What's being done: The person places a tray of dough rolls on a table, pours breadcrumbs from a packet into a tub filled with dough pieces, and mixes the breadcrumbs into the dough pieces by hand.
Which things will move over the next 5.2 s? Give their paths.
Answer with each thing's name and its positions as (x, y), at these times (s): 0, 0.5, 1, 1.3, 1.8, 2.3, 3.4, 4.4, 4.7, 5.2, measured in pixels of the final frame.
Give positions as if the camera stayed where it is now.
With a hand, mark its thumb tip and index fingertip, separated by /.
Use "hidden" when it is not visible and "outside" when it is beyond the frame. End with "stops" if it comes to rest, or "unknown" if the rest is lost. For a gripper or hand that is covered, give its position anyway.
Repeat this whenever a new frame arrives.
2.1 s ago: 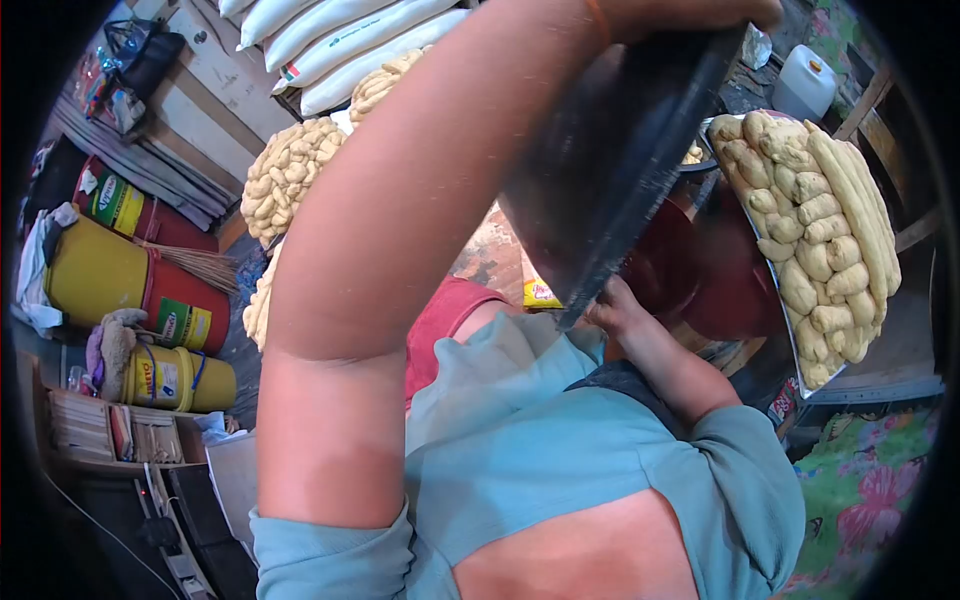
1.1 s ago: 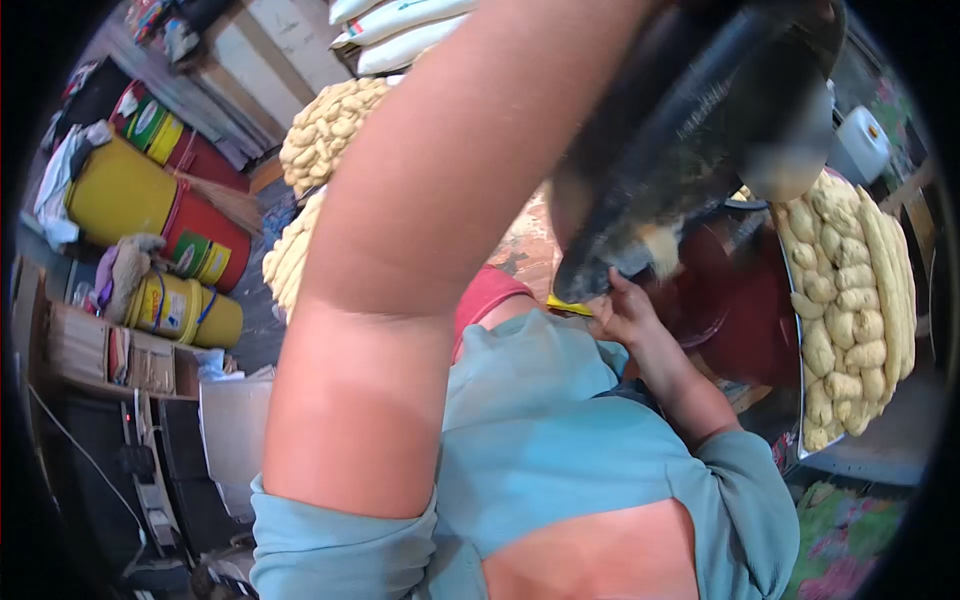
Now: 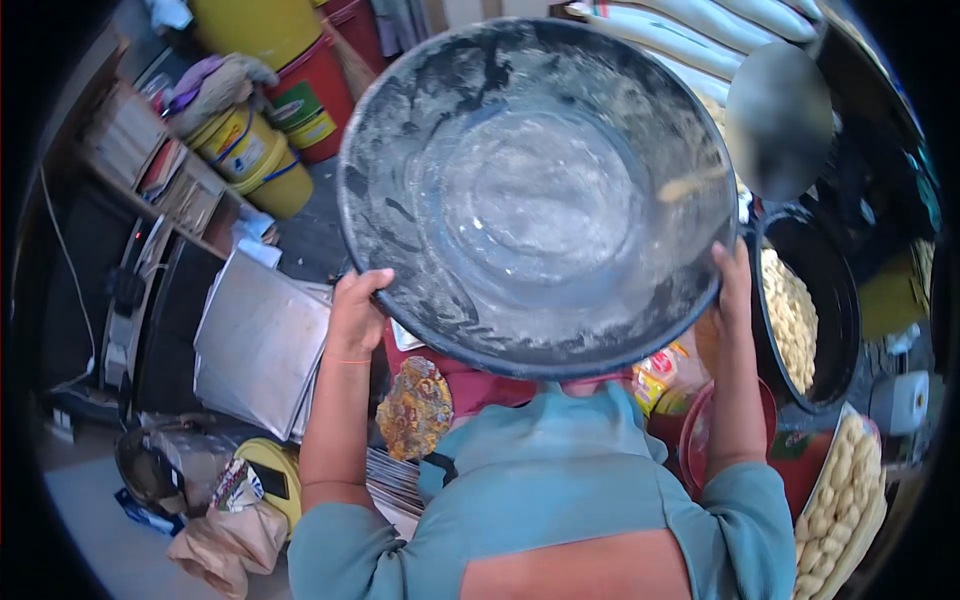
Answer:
large black plastic basin: (537, 198) (318, 134) (325, 163) (356, 160) (355, 182) stops
pink cloth: (487, 387) (487, 387) (487, 387) (487, 387) (487, 387) (487, 387) (495, 372) (409, 468) (406, 520) (314, 535)
orange patterned pot holder: (414, 408) (414, 408) (414, 408) (414, 408) (414, 408) (414, 426) (366, 534) (366, 534) hidden hidden
left hand: (385, 270)/(393, 250) (281, 199)/(285, 197) (303, 197)/(309, 201) (318, 184)/(318, 185) (347, 230)/(343, 225) (420, 398)/(405, 374) (465, 421)/(444, 391) (291, 566)/(260, 537) outside (201, 536)/(174, 507)
right hand: (716, 247)/(717, 228) (546, 202)/(559, 176) (562, 244)/(568, 226) (562, 254)/(568, 237) (561, 281)/(564, 265) (572, 333)/(574, 318) (567, 345)/(569, 339) (498, 394)/(470, 379) (442, 443)/(414, 422) (517, 242)/(524, 222)

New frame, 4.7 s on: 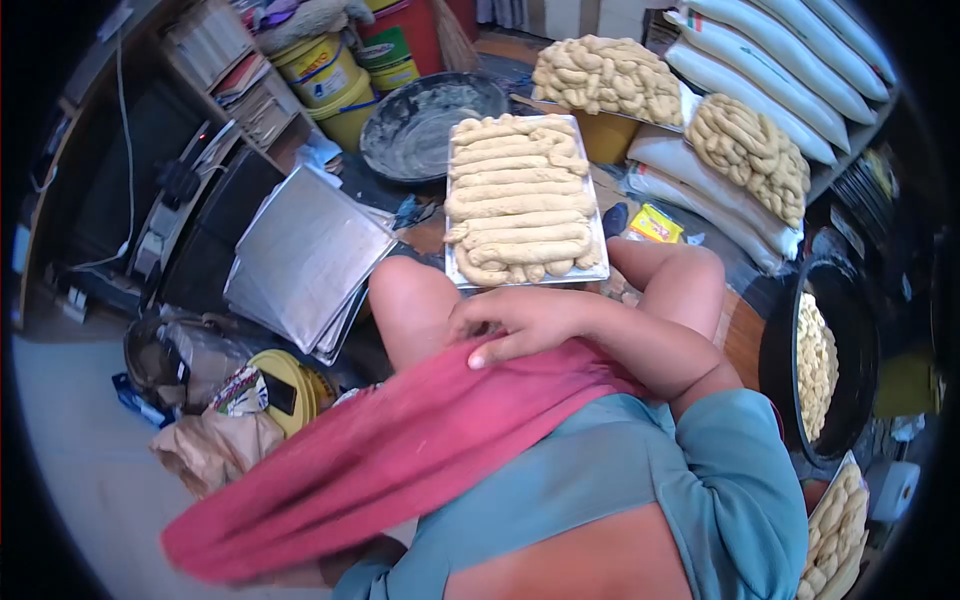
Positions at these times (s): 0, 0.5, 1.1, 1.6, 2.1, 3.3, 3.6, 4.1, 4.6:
metal tray of long dough rolls: (522, 199) (524, 201) (523, 215) (521, 210) (515, 218) (831, 178) (907, 142) hidden hidden
pink cloth: (413, 447) (311, 442) hidden hidden hidden hidden hidden (311, 536) (311, 536)
left hand: (198, 529)/(172, 499) (195, 415)/(176, 381) (520, 107)/(511, 118) (515, 108)/(506, 124) (491, 122)/(479, 134) outside/(708, 15) outside unknown
right hand: (484, 354)/(460, 329) (585, 204)/(594, 189) (597, 226)/(587, 240) (631, 256)/(600, 277) (609, 252)/(582, 256) unknown

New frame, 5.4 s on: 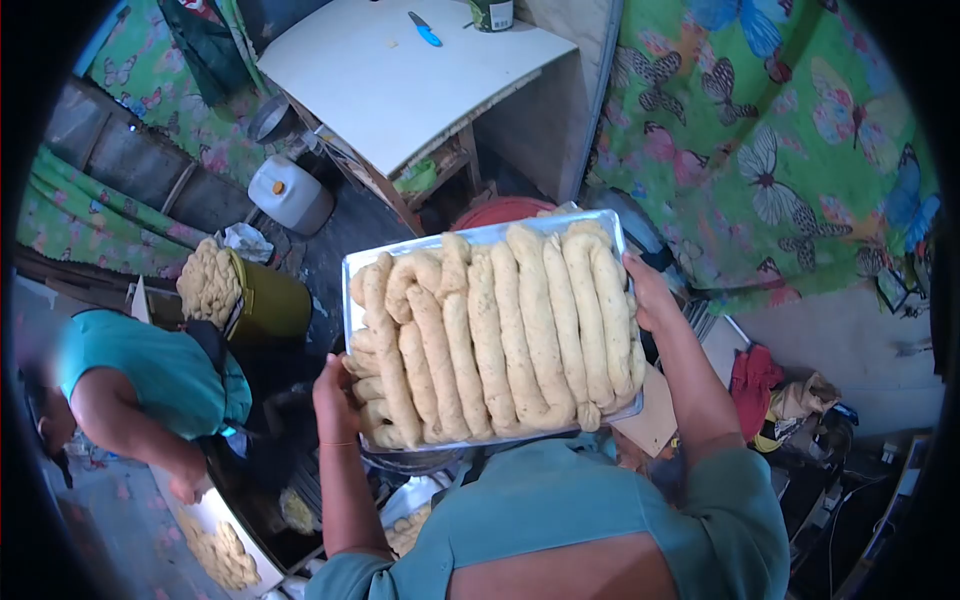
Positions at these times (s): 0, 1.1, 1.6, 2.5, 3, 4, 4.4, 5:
metal tray of long dough rolls: (492, 333) (404, 112) (413, 106) (422, 108) stops
left hand: (332, 354)/(356, 353) (401, 180)/(388, 136) (435, 139)/(422, 101) (497, 434)/(492, 431) (529, 438)/(523, 433) (474, 389)/(474, 386) (488, 379)/(490, 378) (610, 453)/(605, 446)
right hand: (624, 253)/(608, 251) (469, 169)/(478, 114) (509, 119)/(528, 79) (587, 509)/(584, 499) (619, 520)/(623, 512) (608, 543)/(616, 535) (573, 567)/(580, 563) (634, 576)/(640, 571)

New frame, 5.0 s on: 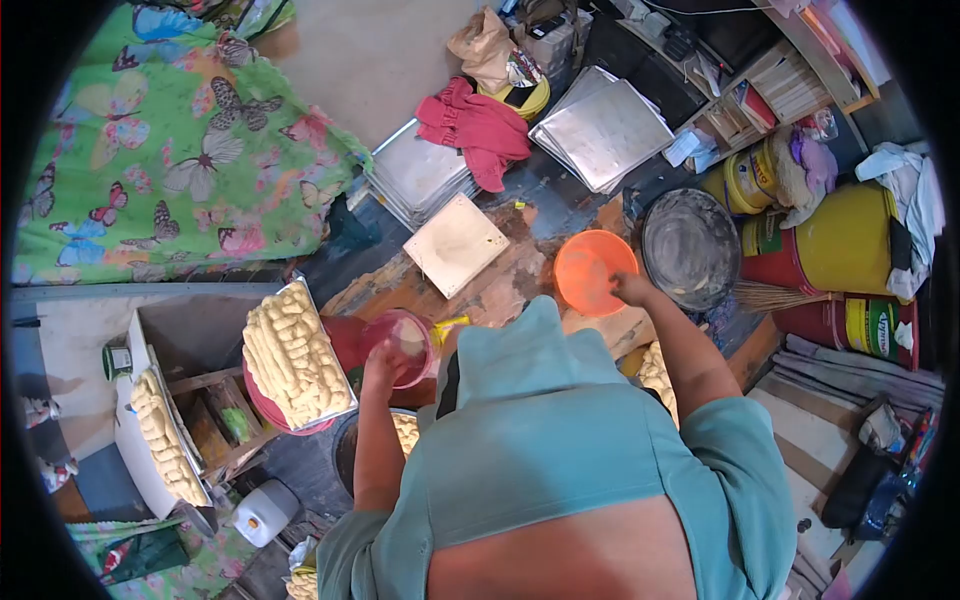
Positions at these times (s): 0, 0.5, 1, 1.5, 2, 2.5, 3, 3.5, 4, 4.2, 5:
left hand: (387, 344)/(392, 341) (463, 269)/(464, 266) (446, 265)/(449, 265) (419, 296)/(426, 295) (442, 239)/(444, 243) (477, 147)/(475, 154) (582, 109)/(580, 114) (574, 220)/(571, 219) (582, 239)/(594, 232) (579, 242)/(591, 233) (567, 236)/(581, 228)
right hand: (609, 294)/(610, 282) (601, 259)/(599, 246) (623, 274)/(624, 264) (603, 253)/(603, 242) (619, 251)/(620, 241) (609, 217)/(615, 212) (580, 293)/(588, 293) (571, 335)/(573, 335) (586, 315)/(592, 330) (587, 315)/(590, 321) (579, 301)/(584, 304)

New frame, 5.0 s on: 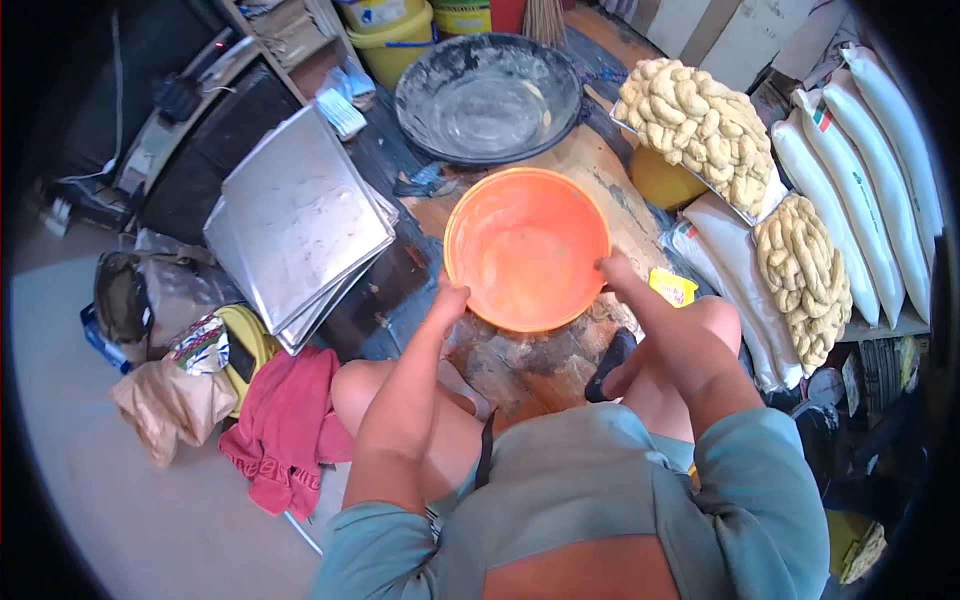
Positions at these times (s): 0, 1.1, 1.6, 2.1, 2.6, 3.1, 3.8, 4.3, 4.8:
orange plastic bucket: (528, 249) (431, 309) (449, 318) (408, 303) (419, 311) stops
dark red plastic bucket: (647, 528) (647, 528) (647, 528) (647, 528) (647, 528) (647, 528) (647, 528) (664, 544) (691, 537)
left hand: (466, 288)/(450, 261) (383, 359)/(385, 348) (395, 354)/(407, 364) (366, 350)/(379, 352) (520, 336)/(510, 302) (722, 392)/(735, 373) (711, 389)/(718, 372) (712, 389)/(718, 372) (698, 376)/(701, 357)
right hand: (594, 262)/(596, 253) (555, 340)/(549, 316) (522, 338)/(528, 295) (480, 346)/(482, 305) (667, 328)/(668, 287) (753, 436)/(761, 422) (676, 468)/(682, 464) (695, 506)/(685, 494) (728, 511)/(724, 501)

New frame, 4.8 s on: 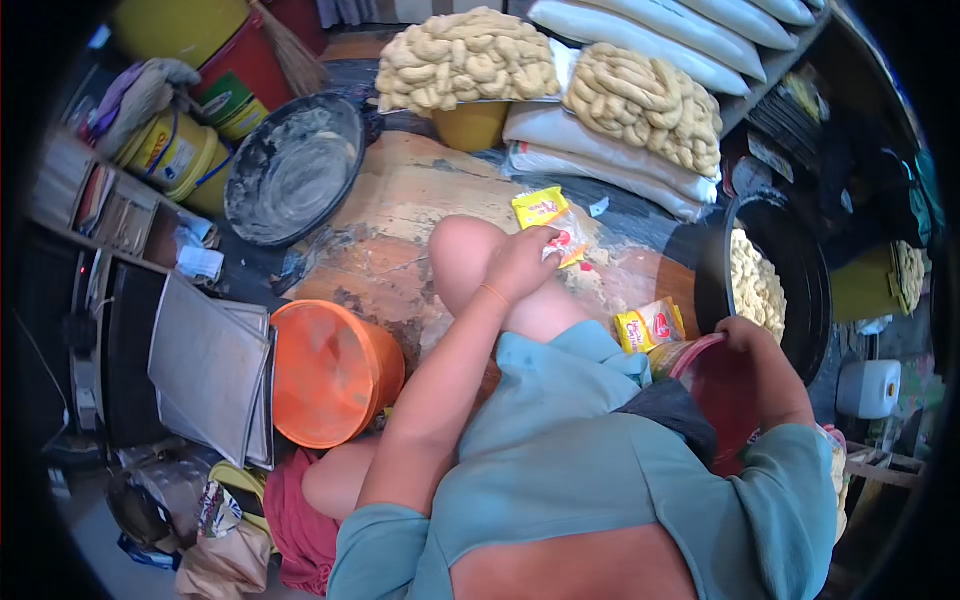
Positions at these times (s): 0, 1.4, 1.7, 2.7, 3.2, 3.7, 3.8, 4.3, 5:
dark red plastic bucket: (717, 390) (667, 214) (648, 215) outside outside outside outside (244, 549) (244, 445)
left hand: (560, 254)/(554, 236) (532, 255)/(520, 241) (533, 249)/(526, 234) outside outside outside outside (298, 587)/(242, 563) (318, 502)/(243, 467)
right hand: (730, 343)/(719, 337) (714, 179)/(717, 176) (709, 184)/(713, 163) (447, 290)/(386, 215) (432, 299)/(393, 263) (417, 397)/(377, 373) (423, 403)/(376, 375) (417, 386)/(364, 339) (431, 305)/(400, 257)

